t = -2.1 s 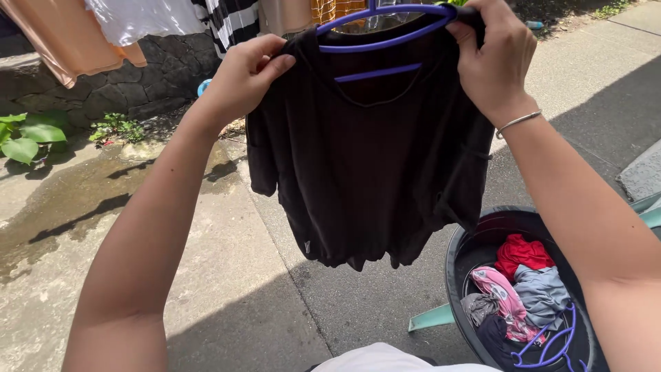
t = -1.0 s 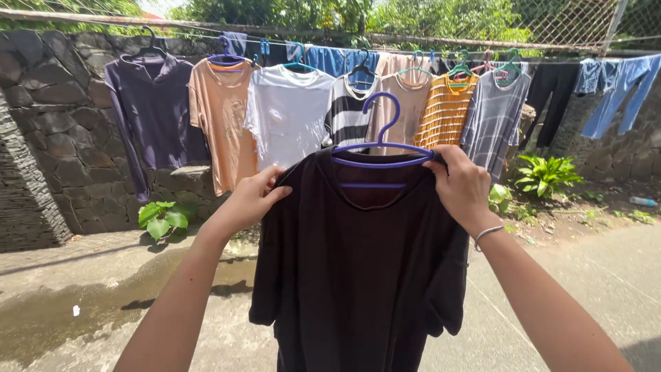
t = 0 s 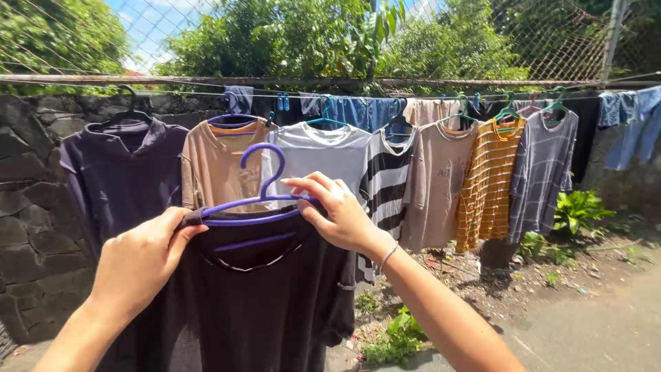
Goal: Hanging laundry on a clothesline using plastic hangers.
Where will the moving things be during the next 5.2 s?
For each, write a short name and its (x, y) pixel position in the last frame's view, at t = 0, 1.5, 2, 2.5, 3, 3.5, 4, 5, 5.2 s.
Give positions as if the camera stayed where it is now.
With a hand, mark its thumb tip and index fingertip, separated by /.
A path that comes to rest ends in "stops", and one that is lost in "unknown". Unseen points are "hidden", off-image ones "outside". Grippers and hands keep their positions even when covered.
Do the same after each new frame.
black T-shirt: (258, 325) (586, 255) (579, 215) (513, 179) (506, 167) (501, 173) (495, 174) stops
purple plastic hanger: (260, 214) (606, 192) (585, 163) (514, 135) (509, 131) (499, 134) (492, 135) stops
left hand: (197, 230)/(187, 219) (573, 192)/(561, 186) (514, 165)/(507, 163) (468, 149)/(465, 146) (468, 145)/(468, 143) (464, 143)/(464, 142) (456, 145)/(456, 143) (458, 146)/(458, 143) (451, 146)/(453, 144)
right hand: (301, 209)/(288, 186) (600, 185)/(616, 186) (580, 156)/(595, 161) (507, 130)/(513, 130) (504, 129)/(507, 126) (496, 129)/(497, 129) (489, 131)/(489, 131) (486, 133)/(489, 134) (485, 135)/(487, 134)

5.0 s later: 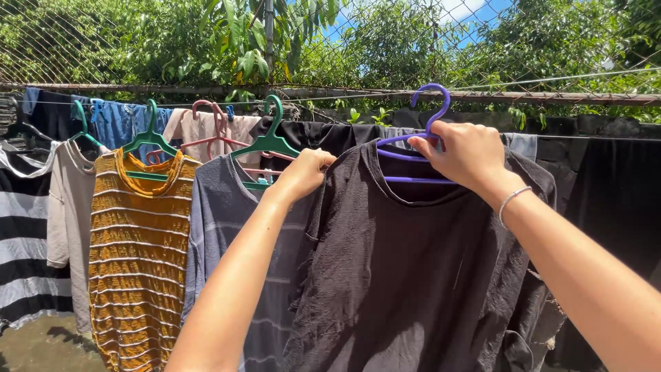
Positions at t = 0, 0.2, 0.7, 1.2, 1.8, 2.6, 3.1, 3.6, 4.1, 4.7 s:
black T-shirt: (413, 279) (413, 274) (423, 288) (440, 302) hidden hidden hidden hidden hidden hidden
left hand: (332, 174)/(341, 166) (324, 173)/(336, 166) (316, 180)/(329, 173) (163, 303)/(179, 290) unknown
right hand: (410, 144)/(441, 147) (411, 147)/(435, 148) (425, 152)/(426, 137) (407, 208)/(400, 198) outside unknown

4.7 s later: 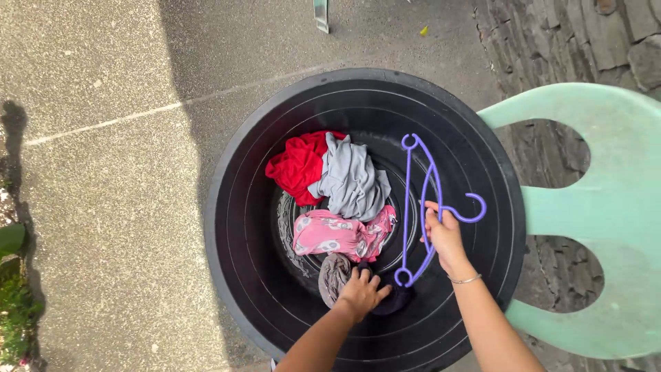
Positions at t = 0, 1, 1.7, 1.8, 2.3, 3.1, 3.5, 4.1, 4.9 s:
dark navy short-sleeved top: (386, 297) (167, 371) outside outside outside outside outside outside outside
purple plastic hanger: (426, 210) outside hidden hidden hidden hidden hidden hidden hidden
left hand: (367, 306)/(390, 287) (140, 319)/(197, 327) outside outside/(12, 316) outside outside unknown
right hand: (428, 210)/(422, 203) (333, 264)/(331, 248) unknown

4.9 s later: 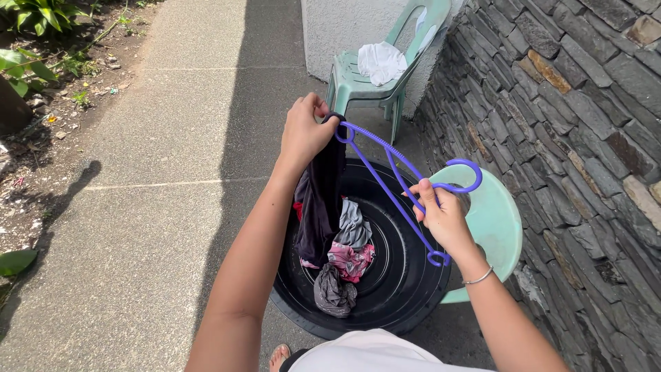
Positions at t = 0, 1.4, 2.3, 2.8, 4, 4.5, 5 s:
dark navy short-sleeved top: (322, 191) (342, 207) (313, 208) (312, 191) (343, 224) (365, 202) (385, 203)
purple plastic hanger: (401, 184) (412, 184) (454, 119) (435, 109) (374, 158) (384, 118) (420, 103)
left hand: (333, 120)/(322, 115) (377, 145)/(373, 124) (384, 93)/(350, 79) (358, 85)/(317, 81) (324, 138)/(296, 131) (322, 110)/(293, 119) (366, 85)/(362, 66)
right hand: (423, 183)/(409, 197) (436, 189)/(415, 198) (342, 246)/(345, 221) (339, 236)/(344, 213) (451, 198)/(444, 192) (446, 193)/(443, 170) (449, 106)/(443, 119)

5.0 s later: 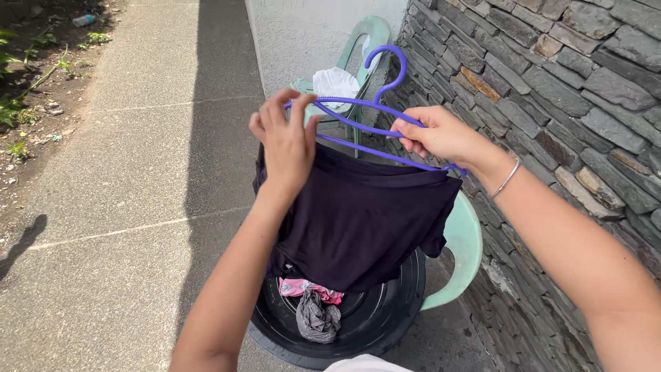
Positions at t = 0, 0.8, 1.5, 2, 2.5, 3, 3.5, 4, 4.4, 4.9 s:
dark navy short-sleeved top: (351, 222) (350, 226) (348, 229) (351, 217) (357, 238) (355, 226) (361, 215) (346, 201) (325, 184) (289, 189)
purple plastic hanger: (370, 126) (351, 160) (358, 152) (372, 155) (390, 166) (389, 154) (385, 138) (357, 109) (335, 90) (295, 78)
left hand: (317, 115)/(311, 98) (423, 215)/(416, 208) (279, 197)/(258, 188) (267, 170)/(265, 158) (284, 184)/(293, 191) (278, 164)/(292, 158) (283, 147)/(283, 147) (243, 163)/(206, 148) (225, 209)/(217, 203) (113, 204)/(111, 193)
right hand: (397, 125)/(394, 137) (379, 159)/(389, 176) (391, 146)/(398, 164) (401, 152)/(406, 156) (417, 159)/(416, 170) (416, 148)/(418, 167) (408, 138)/(408, 151) (383, 102)/(383, 109) (362, 83)/(370, 90) (314, 68)/(319, 73)

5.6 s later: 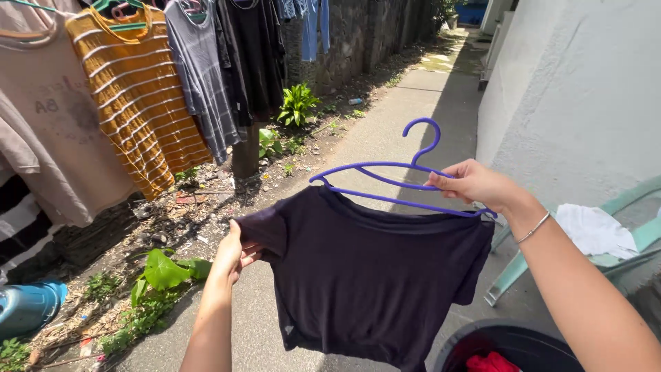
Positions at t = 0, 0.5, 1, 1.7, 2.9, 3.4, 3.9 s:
dark navy short-sleeved top: (372, 279) (369, 181) (322, 135) (287, 106) (268, 98) (254, 94) (261, 99)
purple plastic hanger: (406, 183) (362, 125) (308, 77) (276, 51) (249, 48) (245, 46) (242, 45)
left hand: (236, 221)/(249, 230) (259, 157)/(243, 156) (278, 84)/(270, 72) (241, 45)/(239, 44) (219, 52)/(219, 50) (220, 47)/(219, 46) (214, 47)/(214, 47)
right hand: (429, 177)/(426, 192) (377, 116)/(381, 125) (317, 71)/(321, 69) (280, 44)/(284, 43) (252, 40)/(252, 39) (249, 39)/(249, 39) (245, 38)/(246, 37)

